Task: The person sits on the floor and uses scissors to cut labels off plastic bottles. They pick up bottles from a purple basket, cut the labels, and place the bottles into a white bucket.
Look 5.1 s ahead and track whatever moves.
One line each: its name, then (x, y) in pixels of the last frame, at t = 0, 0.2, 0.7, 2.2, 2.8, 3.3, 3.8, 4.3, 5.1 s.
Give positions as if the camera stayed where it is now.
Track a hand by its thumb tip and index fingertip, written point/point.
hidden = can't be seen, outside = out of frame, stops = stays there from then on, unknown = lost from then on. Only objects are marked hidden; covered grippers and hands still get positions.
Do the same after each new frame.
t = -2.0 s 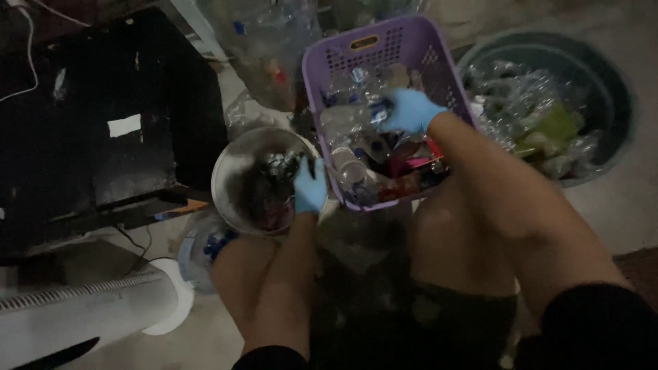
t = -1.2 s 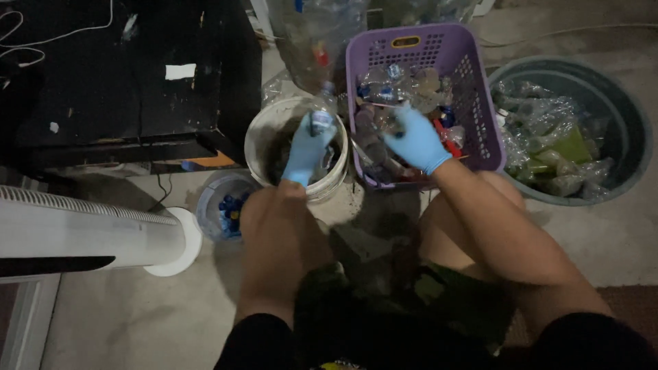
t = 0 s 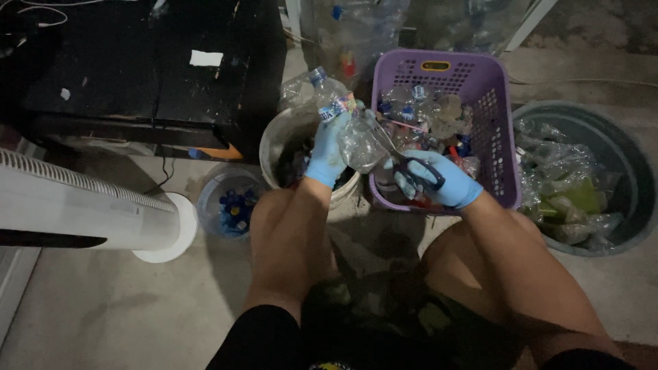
clear plastic water bottle: (347, 123) (351, 124) (350, 126) (382, 140) (397, 143) (398, 146) (400, 145) (397, 144) (391, 138)
dark-handled scissors: (403, 159) (401, 161) (399, 162) (392, 197) stops
blue and white bottle label: (336, 108) (342, 109) (342, 113) (381, 129) (399, 129) (403, 130) (403, 130) (401, 128) (385, 130)
left hand: (352, 114)/(354, 105) (362, 111)/(358, 106) (360, 115)/(358, 110) (393, 139)/(386, 132) (395, 144)/(392, 134) (391, 142)/(389, 137) (396, 143)/(392, 134) (381, 134)/(381, 133) (375, 136)/(374, 130)
right hand: (406, 161)/(392, 159) (405, 161)/(392, 163) (397, 167)/(397, 166) (392, 135)/(392, 124) (397, 136)/(397, 129) (399, 137)/(401, 136) (402, 133)/(403, 135) (402, 132)/(403, 137) (379, 162)/(394, 123)

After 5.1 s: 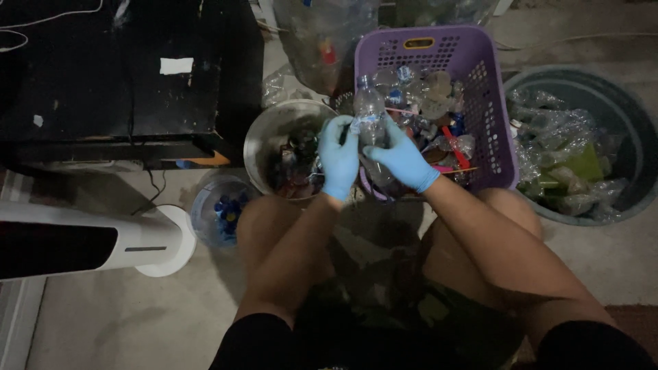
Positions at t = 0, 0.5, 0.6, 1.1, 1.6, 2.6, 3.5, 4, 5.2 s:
clear plastic water bottle: (372, 128) (370, 131) (369, 131) (373, 128) (375, 125) (380, 122) (382, 104) (350, 144) (349, 136)
blue and white bottle label: (365, 120) (362, 126) (362, 128) (346, 121) (349, 121) (363, 129) (314, 170) (314, 170) hidden
left hand: (355, 128)/(353, 121) (344, 122)/(343, 120) (346, 125)/(344, 126) (346, 123)/(342, 117) (356, 122)/(352, 117) (373, 130)/(360, 121) (302, 158)/(302, 160) (310, 111)/(303, 118) (349, 125)/(340, 122)
right hand: (362, 155)/(374, 111) (374, 161)/(369, 123) (372, 157)/(367, 123) (370, 151)/(368, 133) (372, 146)/(378, 123) (370, 145)/(372, 134) (364, 117)/(373, 106) (342, 148)/(333, 147) (356, 157)/(363, 154)

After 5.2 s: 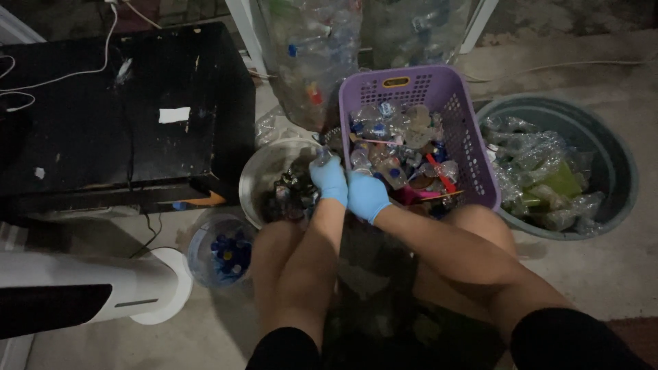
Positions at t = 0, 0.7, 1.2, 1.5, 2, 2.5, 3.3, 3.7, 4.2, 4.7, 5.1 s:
clear plastic water bottle: (337, 170) (340, 169) (349, 167) (332, 174) (338, 178) (339, 179) (453, 139) (535, 160) (532, 183) hidden hidden
left hand: (337, 159)/(329, 157) (336, 151)/(323, 153) (321, 126)/(335, 133) (312, 132)/(320, 130) (335, 153)/(334, 156) (331, 161)/(331, 163) (361, 178)/(333, 158) (353, 183)/(330, 163) (339, 178)/(312, 163) (341, 183)/(332, 184) (342, 181)/(335, 183)
right hand: (345, 189)/(352, 185) (349, 181)/(356, 159) (348, 179)/(352, 183) (350, 182)/(345, 198) (338, 203)/(342, 198) (347, 196)/(348, 196) (450, 160)/(459, 162) (526, 173)/(528, 184) (528, 201)/(529, 208) (510, 143)/(535, 126) (417, 161)/(421, 153)

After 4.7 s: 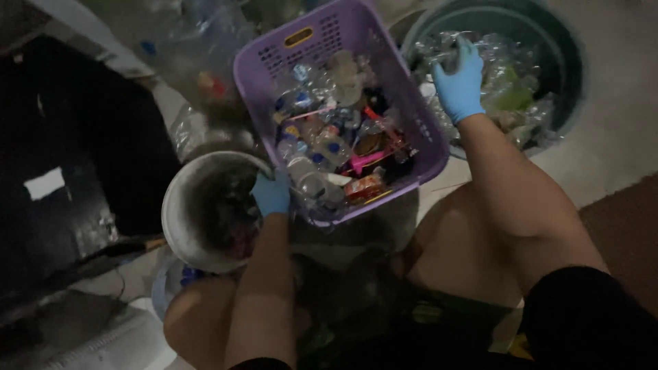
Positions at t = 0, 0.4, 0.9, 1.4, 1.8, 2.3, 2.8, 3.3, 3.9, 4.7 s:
dark-handled scissors: (311, 211) (311, 211) (311, 211) (311, 211) (311, 211) (311, 211) (311, 211) (311, 188) (254, 236) (247, 262)
purple Fruit Tea bottle: (291, 142) (291, 142) (286, 131) (288, 113) (295, 133) (253, 154) (201, 149) (185, 151) (161, 136) (156, 145)
left hand: (279, 171)/(271, 173) (274, 173)/(270, 176) (271, 167)/(269, 169) (280, 158)/(277, 164) (263, 151)/(250, 152) (269, 152)/(260, 143) (197, 140)/(210, 132) (169, 144)/(200, 133) (154, 143)/(179, 129) (157, 158)/(181, 135)
right hand: (437, 65)/(457, 36) (347, 120)/(349, 108) (269, 131)/(286, 126) (288, 126)/(297, 120) (305, 162)/(306, 125) (269, 187)/(268, 140) (329, 197)/(336, 185) (336, 176)/(325, 185) (279, 214)/(269, 210) (286, 232)/(268, 229)

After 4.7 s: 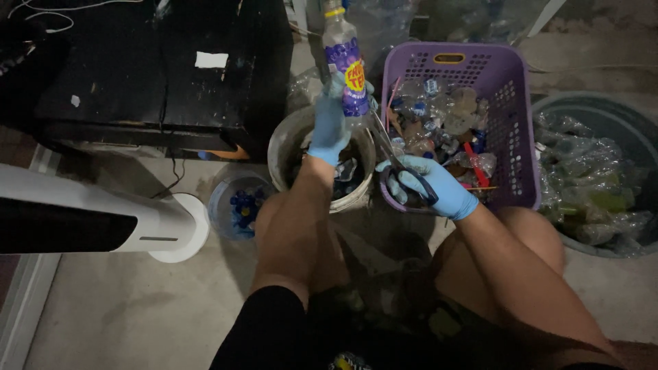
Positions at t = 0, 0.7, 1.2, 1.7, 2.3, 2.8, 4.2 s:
dark-handled scissors: (397, 164) (392, 165) (395, 166) (396, 167) (392, 169) (394, 170) (411, 146)
purple Fruit Tea bottle: (347, 67) (340, 75) (342, 74) (344, 73) (338, 78) (343, 79) (316, 79)
left hand: (339, 77)/(358, 72) (330, 79)/(354, 67) (334, 82)/(355, 69) (336, 84)/(361, 76) (316, 73)/(356, 81) (328, 78)/(358, 80) (306, 80)/(325, 84)
right hand: (399, 177)/(381, 171) (395, 178)/(379, 170) (397, 179)/(379, 177) (398, 181)/(382, 174) (388, 180)/(377, 170) (395, 180)/(385, 181) (400, 161)/(413, 145)

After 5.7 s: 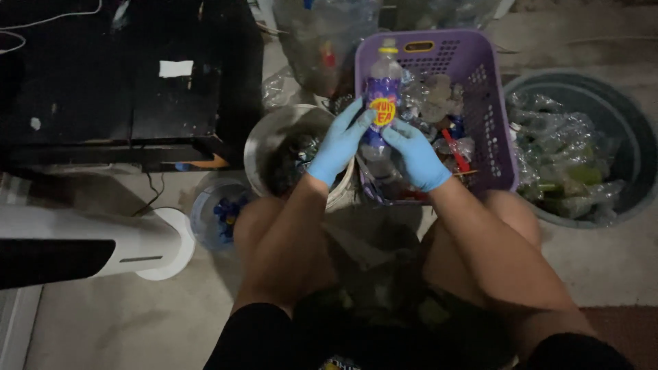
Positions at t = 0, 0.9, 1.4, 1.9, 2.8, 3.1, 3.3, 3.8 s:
purple Fruit Tea bottle: (381, 106) (398, 92) (400, 88) (403, 87) (397, 93) (398, 93) (400, 93) (396, 101)
left hand: (384, 111)/(374, 98) (381, 134)/(382, 128) (382, 131)/(380, 125) (382, 133)/(383, 126) (387, 133)/(377, 121) (380, 126)/(372, 124) (382, 129)/(379, 126) (358, 117)/(364, 119)
right hand: (378, 131)/(375, 121) (392, 121)/(392, 115) (390, 116)/(389, 112) (396, 113)/(394, 112) (392, 118)/(389, 115) (386, 118)/(385, 113) (390, 118)/(390, 112) (390, 124)/(388, 115)

